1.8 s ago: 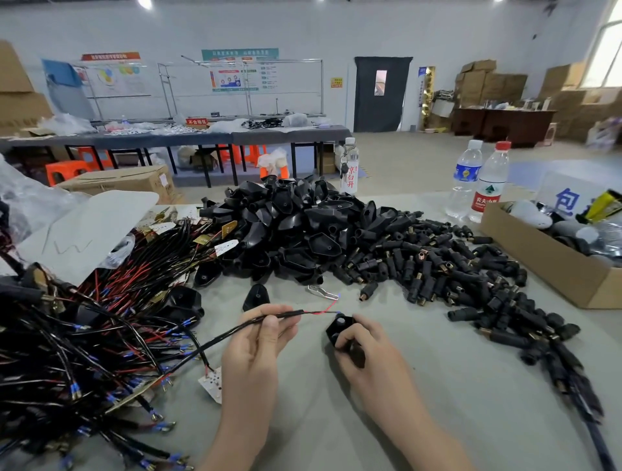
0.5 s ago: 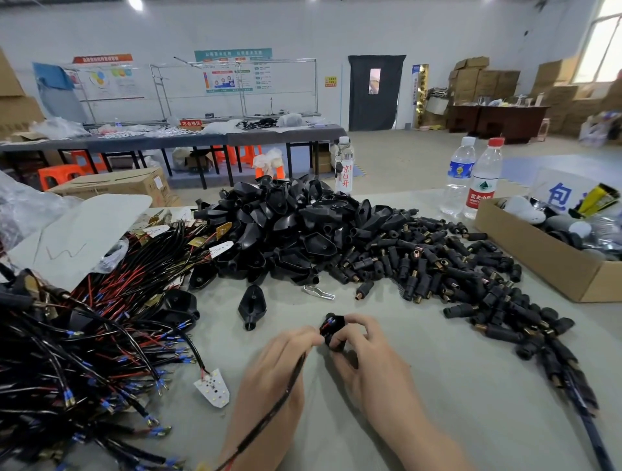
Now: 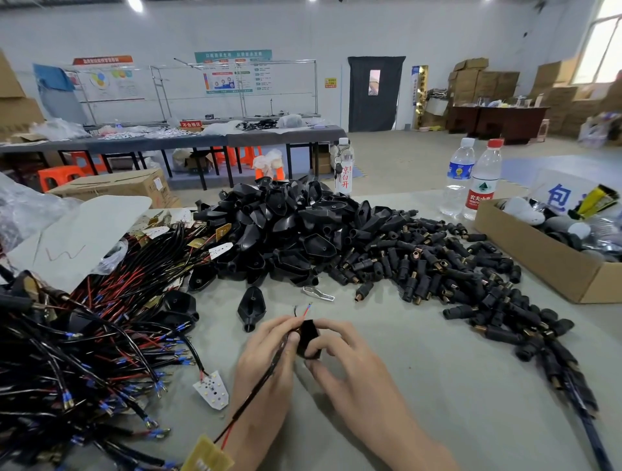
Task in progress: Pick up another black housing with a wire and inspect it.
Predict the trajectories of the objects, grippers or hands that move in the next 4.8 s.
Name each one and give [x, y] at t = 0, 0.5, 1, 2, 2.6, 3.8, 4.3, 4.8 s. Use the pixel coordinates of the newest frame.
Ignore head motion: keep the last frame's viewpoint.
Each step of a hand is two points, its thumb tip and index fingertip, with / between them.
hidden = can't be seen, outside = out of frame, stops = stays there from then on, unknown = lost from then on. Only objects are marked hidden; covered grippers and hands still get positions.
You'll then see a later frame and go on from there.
black plastic lamp housing: [308, 338] [311, 340] [331, 333] [376, 311] [401, 305] [427, 321] stops
black cable with LED board: [260, 384] [358, 356] [336, 328] [317, 340] [313, 324] [334, 333] stops
left hand: [293, 336]/[306, 317] [299, 348]/[302, 314] [295, 345]/[302, 311] [302, 353]/[299, 359] [282, 345]/[274, 359] [288, 352]/[295, 350] [292, 355]/[301, 351] [293, 352]/[300, 345]
right hand: [308, 361]/[308, 358] [322, 347]/[316, 320] [331, 330]/[322, 317] [378, 302]/[389, 280] [407, 296]/[419, 273] [412, 306]/[422, 295] [427, 304]/[428, 297] [420, 299]/[421, 296]

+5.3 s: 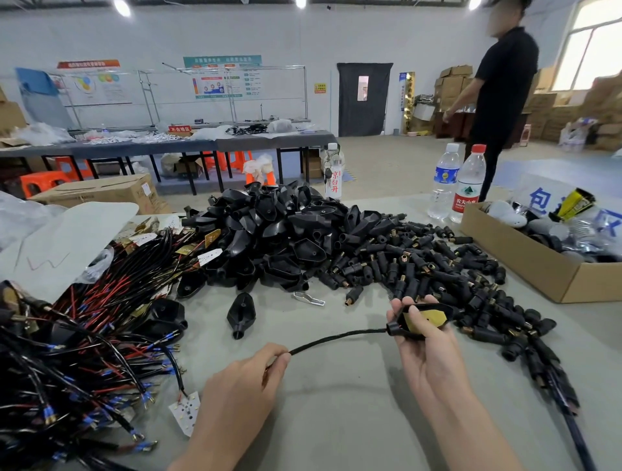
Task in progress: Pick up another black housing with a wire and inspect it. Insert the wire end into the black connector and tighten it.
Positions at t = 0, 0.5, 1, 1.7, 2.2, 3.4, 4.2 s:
black plastic lamp housing: [421, 321] [422, 321] [419, 320] [409, 330] [446, 342] [447, 340] [439, 341]
black cable with LED board: [331, 338] [332, 340] [328, 336] [336, 345] [356, 330] [380, 334] [368, 344]
black cylindrical connector: [354, 294] [354, 294] [354, 294] [354, 294] [354, 294] [343, 300] [264, 332]
left hand: [287, 355]/[285, 356] [294, 355]/[284, 369] [278, 354]/[283, 356] [312, 363]/[313, 343] [283, 351]/[286, 352] [352, 296]/[345, 297] [254, 338]/[264, 330]
right hand: [406, 310]/[419, 297] [407, 309]/[421, 297] [402, 307]/[418, 296] [339, 329]/[332, 321] [359, 320]/[340, 341] [370, 315]/[357, 317] [343, 324]/[333, 320]

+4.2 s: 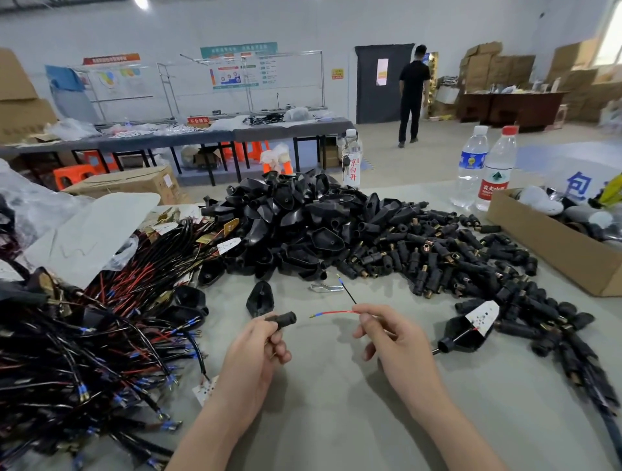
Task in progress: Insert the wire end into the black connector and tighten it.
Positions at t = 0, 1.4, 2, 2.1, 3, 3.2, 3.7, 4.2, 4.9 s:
black plastic lamp housing: [465, 333] [454, 343] [458, 342] [458, 342] [463, 341] [469, 340] [469, 339] [462, 331] [464, 331]
black cable with LED board: [389, 334] [377, 360] [370, 349] [370, 349] [375, 347] [380, 341] [381, 346] [382, 352] [388, 351]
black cylindrical connector: [282, 320] [300, 322] [290, 319] [290, 319] [300, 324] [307, 326] [302, 320] [307, 327] [311, 327]
left hand: [272, 326]/[282, 318] [278, 314]/[305, 316] [268, 311]/[293, 311] [269, 311]/[293, 312] [278, 312]/[304, 316] [286, 314]/[309, 315] [281, 311]/[307, 315] [287, 313]/[313, 318] [293, 317]/[315, 318]
right hand: [363, 314]/[352, 309] [365, 305]/[346, 303] [355, 311]/[343, 300] [350, 318]/[336, 311] [336, 338]/[324, 331] [332, 336]/[327, 328] [332, 334]/[332, 341] [330, 340]/[331, 349] [334, 332]/[327, 339]

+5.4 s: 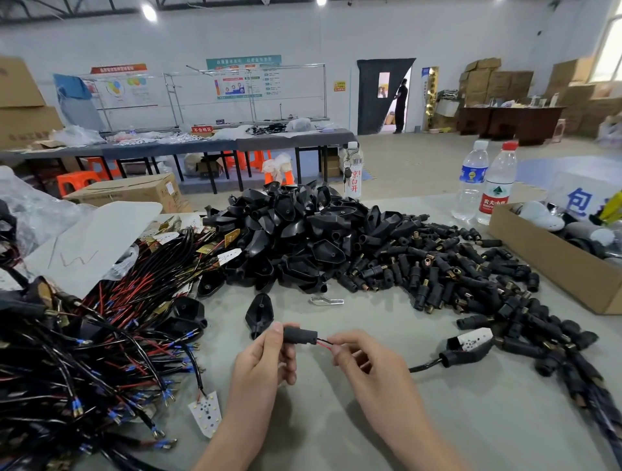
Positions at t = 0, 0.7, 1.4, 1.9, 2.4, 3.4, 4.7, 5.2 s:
black plastic lamp housing: [466, 351] [470, 350] [467, 353] [474, 354] [484, 363] [474, 367] [463, 366] [463, 367]
black cable with LED board: [389, 367] [396, 378] [397, 381] [396, 379] [398, 377] [388, 377] [369, 373] [366, 365]
black cylindrical connector: [298, 336] [308, 338] [312, 342] [311, 341] [306, 339] [303, 338] [311, 345] [313, 347]
left hand: [280, 325]/[305, 330] [289, 326]/[314, 332] [292, 326]/[315, 333] [292, 326]/[314, 334] [285, 322]/[308, 325] [285, 325]/[308, 330] [289, 327]/[319, 341] [293, 327]/[318, 345]
right hand: [332, 348]/[326, 344] [336, 347]/[333, 354] [335, 349]/[334, 357] [335, 355]/[330, 351] [336, 354]/[331, 343] [329, 357]/[328, 349] stops

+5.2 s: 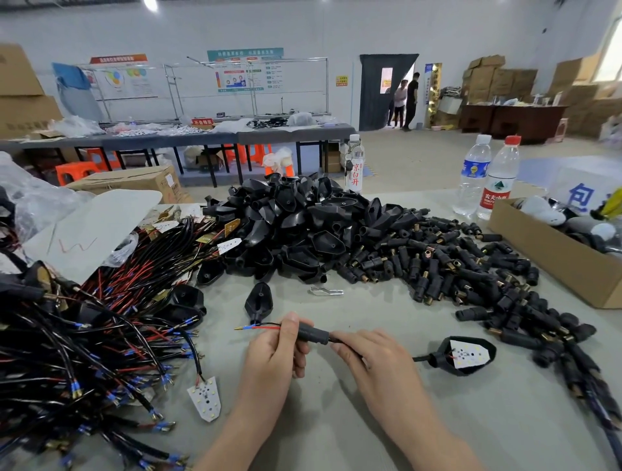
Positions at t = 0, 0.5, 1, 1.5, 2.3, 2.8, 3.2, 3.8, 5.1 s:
black plastic lamp housing: [463, 355] [468, 362] [459, 363] [441, 353] [407, 343] [376, 346] [362, 341] [362, 342] [355, 338]
black cable with LED board: [365, 353] [372, 347] [359, 342] [338, 332] [305, 323] [294, 321] [278, 317] [279, 316] [267, 313]
black cylindrical connector: [312, 334] [313, 330] [322, 330] [318, 325] [323, 327] [325, 330] [313, 326] [315, 326] [310, 322]
left hand: [293, 313]/[318, 333] [297, 310]/[323, 332] [301, 313]/[327, 325] [302, 312]/[321, 317] [306, 312]/[328, 315] [310, 316]/[330, 321] [296, 310]/[321, 320] [296, 311]/[319, 319] [293, 309]/[305, 318]
right hand: [332, 346]/[327, 338] [334, 350]/[332, 335] [343, 337]/[330, 306] [347, 343]/[341, 338] [343, 335]/[338, 333] [348, 346]/[342, 336] [344, 341]/[338, 321] [348, 342]/[339, 324] [339, 345]/[342, 334]

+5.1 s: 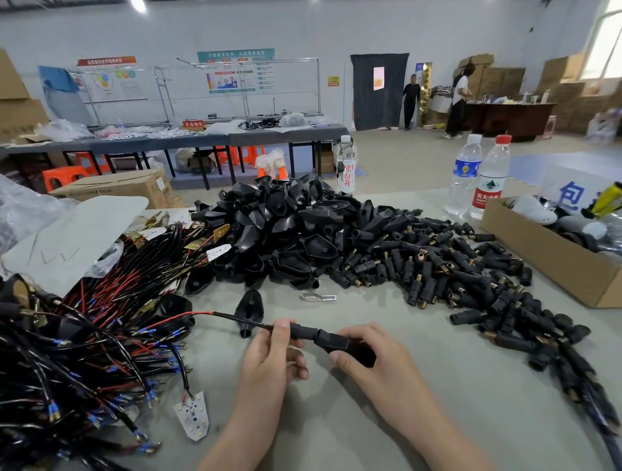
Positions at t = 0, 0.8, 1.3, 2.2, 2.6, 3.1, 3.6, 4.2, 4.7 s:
black plastic lamp housing: [348, 348] [356, 343] [355, 345] [342, 351] [331, 343] [338, 344] [343, 344] [349, 344] [257, 350]
black cable with LED board: [257, 324] [267, 320] [266, 320] [263, 319] [245, 312] [238, 320] [235, 321] [236, 327] [92, 309]
black cylindrical connector: [301, 332] [309, 329] [308, 332] [307, 337] [291, 331] [296, 334] [301, 335] [305, 336] [203, 333]
left hand: [284, 319]/[296, 328] [292, 326]/[311, 319] [292, 327]/[306, 323] [293, 326]/[306, 319] [271, 318]/[287, 314] [254, 315]/[263, 314] [252, 315]/[267, 311] [275, 330]/[279, 323] [150, 309]/[158, 304]
right hand: [332, 355]/[334, 344] [353, 329]/[348, 320] [352, 330]/[346, 324] [321, 355]/[323, 335] [317, 362]/[313, 344] [324, 366]/[321, 350] [330, 363]/[326, 350] [346, 349]/[339, 318] [269, 341]/[260, 317]

